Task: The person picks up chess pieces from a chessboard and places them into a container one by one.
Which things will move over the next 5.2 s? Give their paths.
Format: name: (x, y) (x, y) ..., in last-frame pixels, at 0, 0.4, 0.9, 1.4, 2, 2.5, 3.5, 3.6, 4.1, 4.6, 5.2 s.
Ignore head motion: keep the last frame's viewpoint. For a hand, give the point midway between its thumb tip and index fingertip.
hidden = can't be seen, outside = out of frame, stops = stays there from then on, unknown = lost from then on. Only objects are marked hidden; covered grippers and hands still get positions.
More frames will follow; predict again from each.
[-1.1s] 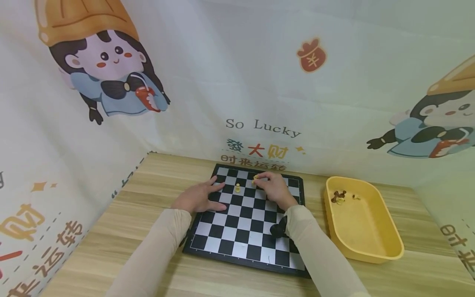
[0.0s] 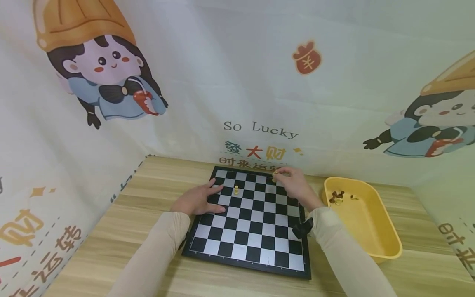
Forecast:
cream chess piece: (275, 173) (285, 174) (303, 171) (326, 173) (345, 183) (347, 192) (346, 193) hidden hidden hidden hidden
right hand: (266, 173) (276, 173) (290, 174) (311, 174) (329, 182) (332, 189) (332, 188) (331, 185) (315, 173) (292, 173) (264, 175)

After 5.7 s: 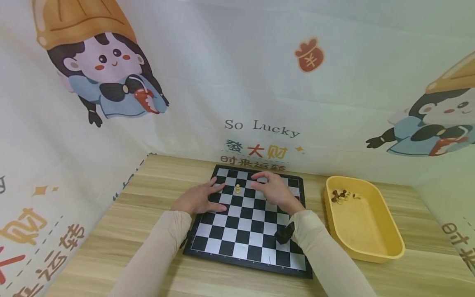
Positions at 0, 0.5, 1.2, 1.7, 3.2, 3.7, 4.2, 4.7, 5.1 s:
cream chess pawn: (237, 189) (237, 189) (237, 188) (237, 187) (240, 187) (242, 187) (253, 184) (263, 184) (276, 179)
right hand: (245, 178) (237, 182) (231, 184) (230, 186) (232, 187) (234, 187) (246, 184) (255, 184) (266, 179)

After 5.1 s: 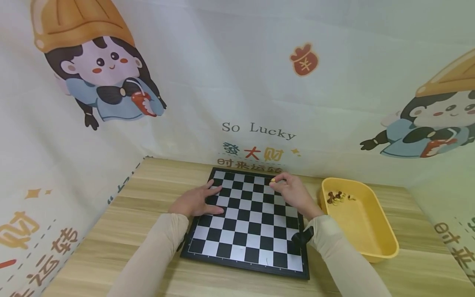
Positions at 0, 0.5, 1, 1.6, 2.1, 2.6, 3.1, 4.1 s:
cream chess pawn: (273, 181) (290, 176) (308, 172) (327, 180) (334, 194) (334, 200) (332, 201) hidden
right hand: (263, 181) (279, 176) (293, 174) (311, 180) (320, 193) (320, 198) (319, 198) (318, 185)

